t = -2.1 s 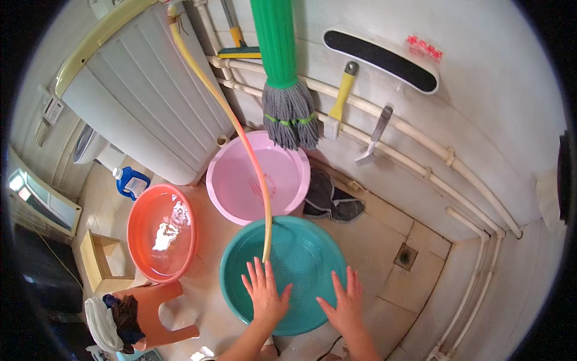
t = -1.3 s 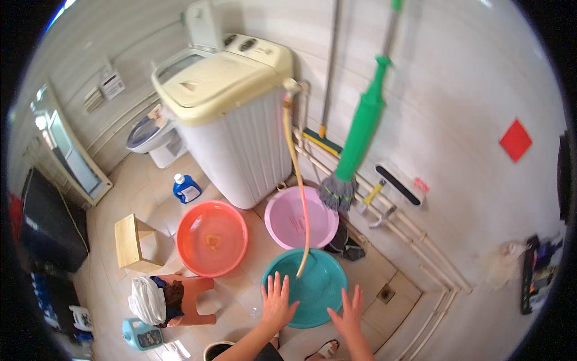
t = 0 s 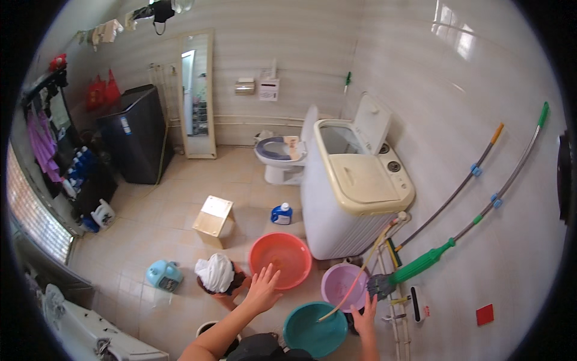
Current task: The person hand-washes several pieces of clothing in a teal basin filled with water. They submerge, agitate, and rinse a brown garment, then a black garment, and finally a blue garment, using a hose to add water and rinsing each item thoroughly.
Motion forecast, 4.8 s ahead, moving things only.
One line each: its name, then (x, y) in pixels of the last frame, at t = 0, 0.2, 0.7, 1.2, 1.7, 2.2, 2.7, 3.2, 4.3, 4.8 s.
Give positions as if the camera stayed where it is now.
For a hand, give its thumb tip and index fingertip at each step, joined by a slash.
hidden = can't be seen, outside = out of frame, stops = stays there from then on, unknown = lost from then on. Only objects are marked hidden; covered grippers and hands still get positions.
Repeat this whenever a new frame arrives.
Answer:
white garment: (215, 272) (215, 272) (215, 272) (215, 272) (214, 272) (219, 276) (196, 268) (188, 273) (212, 269) (222, 283)
brown garment: (236, 281) (236, 281) (236, 281) (236, 281) (236, 281) (236, 281) (236, 281) (222, 280) (268, 275) (285, 276)
blue garment: (229, 265) (229, 265) (229, 265) (229, 265) (229, 265) (229, 265) (229, 265) (231, 267) (263, 256) (282, 257)
left hand: (280, 295)/(278, 271) (270, 302)/(267, 278) (233, 305)/(223, 285) (201, 279)/(193, 263) (217, 289)/(202, 278) (221, 287)/(207, 284) (188, 281)/(184, 276) (182, 287)/(176, 281) (204, 280)/(200, 274) (221, 299)/(209, 294)
right hand: (350, 308)/(368, 293) (348, 311)/(364, 296) (323, 302)/(331, 286) (278, 275)/(286, 257) (253, 274)/(257, 260) (253, 292)/(253, 282) (233, 284)/(243, 272) (222, 279)/(237, 270) (280, 271)/(279, 275) (297, 275)/(296, 277)

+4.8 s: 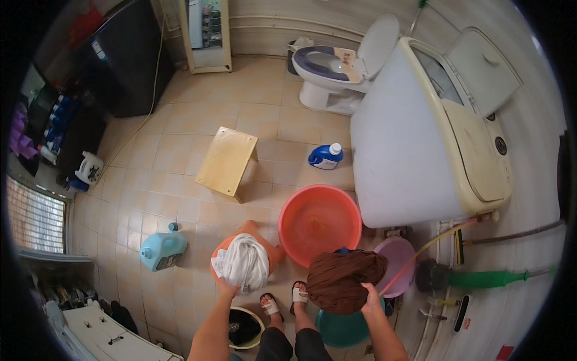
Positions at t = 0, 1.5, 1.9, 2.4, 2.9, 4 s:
brown garment: (343, 280) (349, 335) (343, 332) (337, 319) (339, 313) (332, 303)
blue garment: (343, 251) (372, 332) (364, 327) (350, 317) (345, 314) (343, 310)
left hand: (241, 286)/(224, 277) (328, 339)/(318, 330) (318, 328)/(309, 319) (321, 321)/(329, 301) (327, 319)/(334, 307) (325, 295)/(319, 288)
right hand: (363, 282)/(357, 278) (352, 338)/(361, 335) (345, 335)/(356, 334) (335, 322)/(343, 321) (336, 318)/(336, 316) (335, 322)/(337, 319)

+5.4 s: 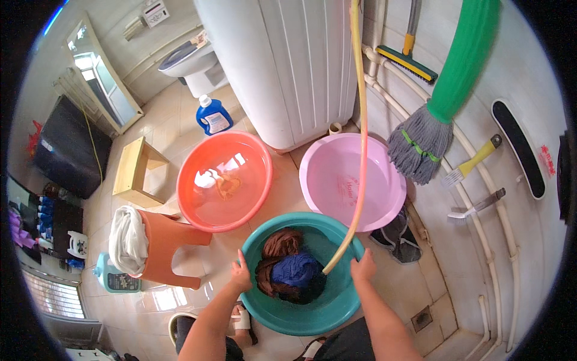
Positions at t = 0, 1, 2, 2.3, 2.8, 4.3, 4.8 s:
blue garment: (296, 269) (296, 269) (300, 267) (268, 277) (229, 298) (293, 307) (293, 307)
black garment: (305, 292) (305, 292) (305, 292) (305, 292) (305, 292) (279, 290) (260, 283)
left hand: (249, 285)/(237, 251) (262, 276)/(248, 249) (266, 279)/(248, 247) (268, 278)/(252, 246) (268, 269)/(256, 246) (274, 280)/(276, 260) (266, 268)/(266, 257)
right hand: (354, 259)/(365, 252) (363, 265)/(380, 244) (307, 274)/(319, 273) (300, 279)/(307, 270) (284, 342)/(294, 311) (302, 281)/(303, 279) (309, 266)/(301, 253)

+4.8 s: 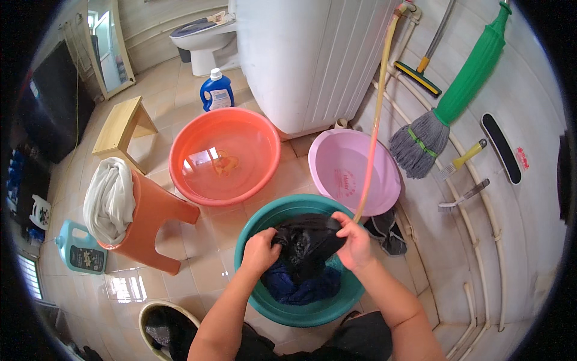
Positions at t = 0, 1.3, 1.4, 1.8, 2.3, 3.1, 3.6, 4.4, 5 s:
black garment: (307, 242) (293, 259) (298, 260) (302, 269) (302, 270) (303, 267) (295, 270) (288, 279) (288, 279)
left hand: (275, 244)/(275, 233) (275, 262)/(278, 256) (274, 269)/(277, 260) (301, 263)/(291, 238) (294, 295)/(298, 263) (295, 286)/(299, 258) (287, 253)/(288, 242) (297, 267)/(296, 239) (300, 268)/(299, 239)
right hand: (340, 231)/(332, 219) (287, 301)/(283, 294) (291, 303)/(286, 297) (331, 246)/(331, 244) (330, 253)/(326, 241) (310, 266)/(315, 250) (317, 282)/(311, 282) (304, 255)/(305, 234) (312, 245)/(313, 240)

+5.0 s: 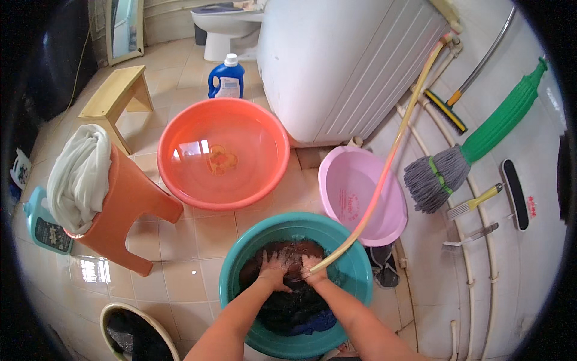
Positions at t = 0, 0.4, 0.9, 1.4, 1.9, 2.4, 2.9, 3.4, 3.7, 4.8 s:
brown garment: (290, 257) (302, 291) (310, 310) (311, 296) (298, 269) (296, 262) (293, 262) (298, 262) (297, 262) (309, 276)
yellow-pink rubber hose: (390, 158) (390, 158) (390, 158) (390, 158) (390, 158) (390, 158) (390, 158) (392, 158) (390, 158) (397, 173)
left hand: (289, 292)/(292, 259) (280, 286)/(282, 255) (280, 301)/(272, 286) (285, 293)/(273, 280) (286, 311)/(289, 270) (282, 307)/(286, 267) (285, 290)/(284, 277) (286, 284)/(281, 275) (290, 284)/(290, 275) (313, 264)/(308, 258)
right hand: (303, 267)/(305, 261) (311, 295)/(317, 294) (334, 318)/(333, 308) (335, 302)/(332, 286) (312, 304)/(316, 277) (305, 302)/(307, 269) (308, 285)/(309, 273) (339, 245)/(330, 250) (343, 244)/(332, 250) (293, 287)/(308, 253)

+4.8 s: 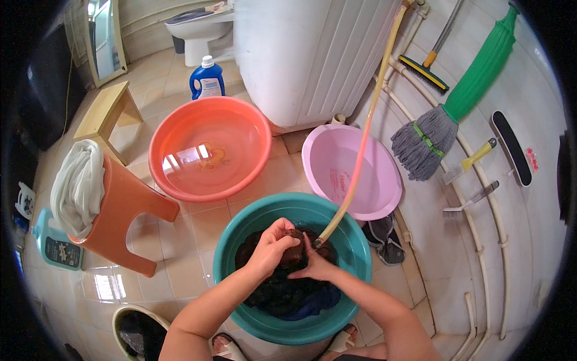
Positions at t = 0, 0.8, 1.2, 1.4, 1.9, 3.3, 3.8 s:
left hand: (298, 239)/(292, 235) (284, 238)/(276, 238) (268, 268)/(272, 251) (284, 245)/(284, 224) (282, 244)/(280, 235) (274, 249)/(276, 244) (259, 245)/(270, 248)
right hand: (290, 270)/(301, 234) (318, 260)/(324, 247) (321, 270)/(321, 257) (302, 257)/(308, 230) (293, 241)/(296, 247) (288, 244)/(291, 233) (261, 256)/(266, 256)

